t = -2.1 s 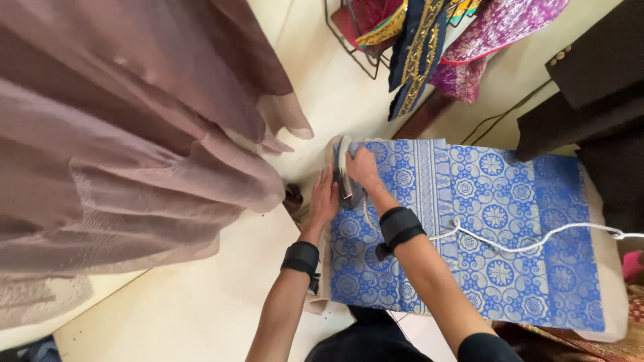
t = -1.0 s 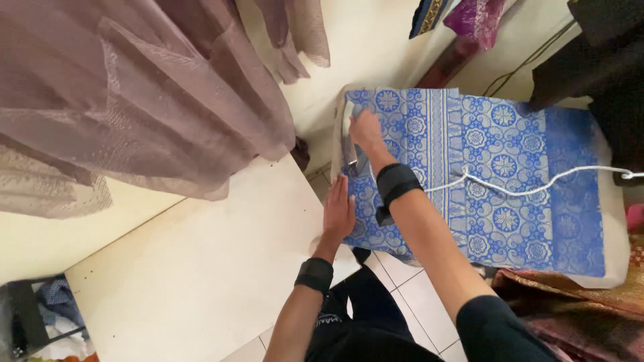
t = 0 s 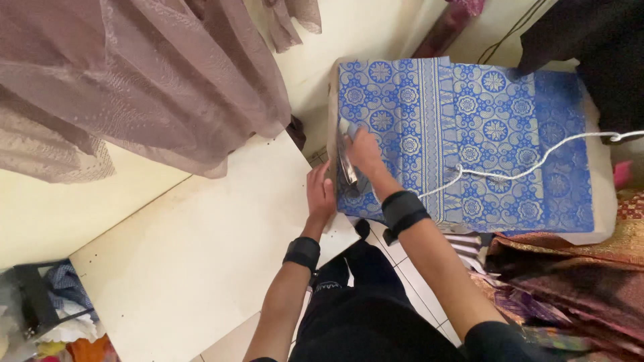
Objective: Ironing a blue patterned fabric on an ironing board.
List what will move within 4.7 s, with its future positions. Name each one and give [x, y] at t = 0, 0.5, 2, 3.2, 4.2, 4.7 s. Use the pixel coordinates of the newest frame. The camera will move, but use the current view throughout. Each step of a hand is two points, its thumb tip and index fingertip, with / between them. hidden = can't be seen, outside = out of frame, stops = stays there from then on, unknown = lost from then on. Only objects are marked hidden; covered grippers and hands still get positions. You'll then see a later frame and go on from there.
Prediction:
clothes iron with white cord: [350, 157] [373, 192] [362, 98] [435, 97] [440, 118] [447, 203]
left hand: [329, 178]/[328, 163] [370, 193]/[365, 163] [357, 93]/[347, 76] [367, 89]/[353, 66] [371, 131]/[358, 109] [364, 172]/[353, 149]
right hand: [346, 136]/[360, 133] [369, 187]/[379, 179] [355, 83]/[368, 81] [439, 75]/[458, 74] [444, 97]/[457, 100] [449, 190]/[464, 194]

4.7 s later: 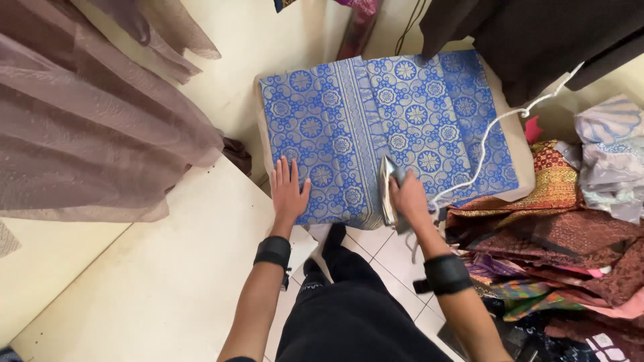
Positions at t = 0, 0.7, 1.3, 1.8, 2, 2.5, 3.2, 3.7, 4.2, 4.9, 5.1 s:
clothes iron with white cord: [392, 191] [375, 153] [362, 186] [350, 192] [336, 178] [312, 204] [301, 186] [316, 196] [335, 156] [321, 92] [320, 86]
left hand: [308, 180]/[292, 159] [308, 202]/[289, 181] [309, 202]/[290, 181] [308, 203]/[289, 182] [305, 204]/[290, 182] [281, 199]/[281, 182] [254, 217]/[250, 203] [284, 194]/[280, 179] [316, 166]/[304, 145] [304, 111]/[283, 92] [304, 110]/[284, 91]
right hand: [390, 178]/[405, 179] [372, 135]/[387, 135] [356, 172]/[373, 171] [343, 178]/[358, 178] [329, 162]/[341, 162] [306, 191]/[319, 190] [294, 171]/[307, 170] [306, 185]/[319, 177] [325, 146]/[340, 138] [314, 80]/[327, 72] [311, 72]/[325, 66]

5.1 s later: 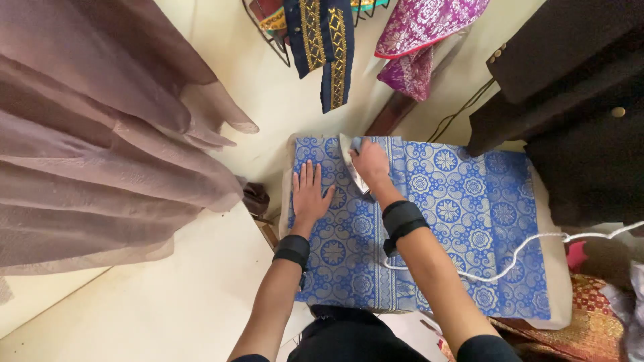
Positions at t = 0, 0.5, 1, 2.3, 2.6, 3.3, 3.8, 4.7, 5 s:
clothes iron with white cord: [355, 165] [366, 187] [383, 165] [398, 222] [402, 253] [407, 311] [410, 283] [406, 290] [407, 281]
left hand: [333, 186]/[316, 163] [337, 175]/[325, 151] [329, 164]/[308, 141] [320, 249]/[301, 222] [320, 272]/[303, 244] [318, 291]/[302, 262] [317, 293]/[301, 264] [321, 288]/[306, 258] [326, 278]/[308, 249]
right hand: [349, 150]/[365, 146] [360, 172]/[374, 168] [382, 148]/[396, 147] [399, 204]/[414, 210] [404, 236]/[419, 241] [407, 297]/[424, 300] [410, 268]/[426, 271] [407, 276]/[423, 279] [408, 267]/[426, 269]

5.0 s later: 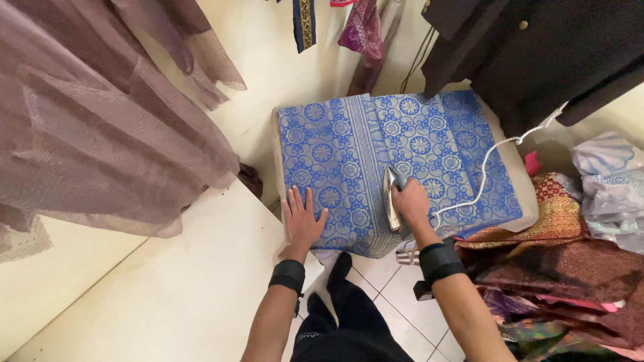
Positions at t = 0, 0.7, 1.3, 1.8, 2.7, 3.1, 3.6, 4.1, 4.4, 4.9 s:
clothes iron with white cord: [394, 199] [392, 171] [379, 127] [371, 101] [351, 117] [348, 113] [372, 165] [401, 202] stops
left hand: [326, 209]/[306, 187] [326, 180]/[304, 159] [325, 137]/[307, 117] [323, 114]/[304, 97] [323, 126]/[307, 110] [320, 139]/[305, 122] [330, 173]/[315, 154] [335, 199]/[323, 177] [334, 206]/[322, 182] [332, 207]/[320, 182]
right hand: [392, 186]/[408, 187] [387, 155]/[404, 156] [374, 112]/[388, 114] [366, 85]/[380, 87] [348, 101]/[358, 103] [338, 95]/[351, 100] [365, 150]/[380, 149] [399, 192]/[417, 194] [404, 196]/[421, 200] [402, 191]/[409, 193]

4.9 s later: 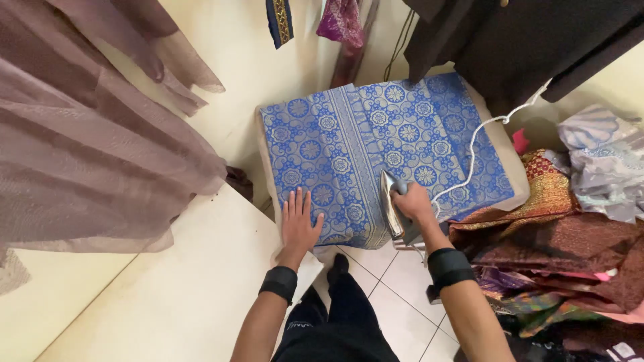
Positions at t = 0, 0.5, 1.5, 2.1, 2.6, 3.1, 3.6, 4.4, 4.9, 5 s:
clothes iron with white cord: [396, 205] [390, 182] [355, 109] [346, 118] [331, 111] [328, 105] [347, 148] [335, 129] [316, 113] [314, 111]
left hand: [321, 215]/[306, 190] [323, 187]/[307, 165] [310, 157]/[295, 137] [310, 156]/[296, 136] [311, 157]/[296, 138] [309, 158]/[295, 139] [307, 163]/[291, 145] [308, 152]/[282, 135] [305, 142]/[279, 129] [304, 142]/[278, 128]
right hand: [392, 192]/[400, 192] [385, 170]/[401, 171] [351, 93]/[363, 97] [340, 98]/[351, 103] [322, 92]/[336, 93] [319, 82]/[332, 85] [338, 129]/[351, 130] [326, 108]/[339, 112] [305, 94]/[318, 94] [302, 91]/[315, 91]

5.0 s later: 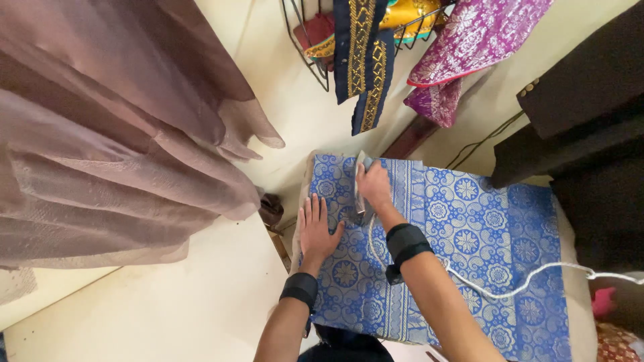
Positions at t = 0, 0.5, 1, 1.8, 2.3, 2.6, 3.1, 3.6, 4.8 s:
clothes iron with white cord: [364, 186] [356, 179] [351, 213] [334, 181] [331, 195] [325, 216] [320, 253] [307, 288] [419, 309]
left hand: [341, 221]/[320, 197] [340, 221]/[318, 195] [344, 252]/[323, 218] [346, 246]/[318, 211] [332, 255]/[307, 220] [323, 297]/[309, 258] [301, 328]/[298, 290] [288, 318]/[284, 282] [349, 287]/[341, 257]
right hand: [359, 163]/[373, 165] [354, 156]/[367, 157] [347, 190]/[359, 191] [331, 157]/[343, 160] [326, 175]/[340, 175] [321, 195]/[335, 195] [318, 236]/[333, 233] [305, 271]/[324, 268] [423, 290]/[439, 290]

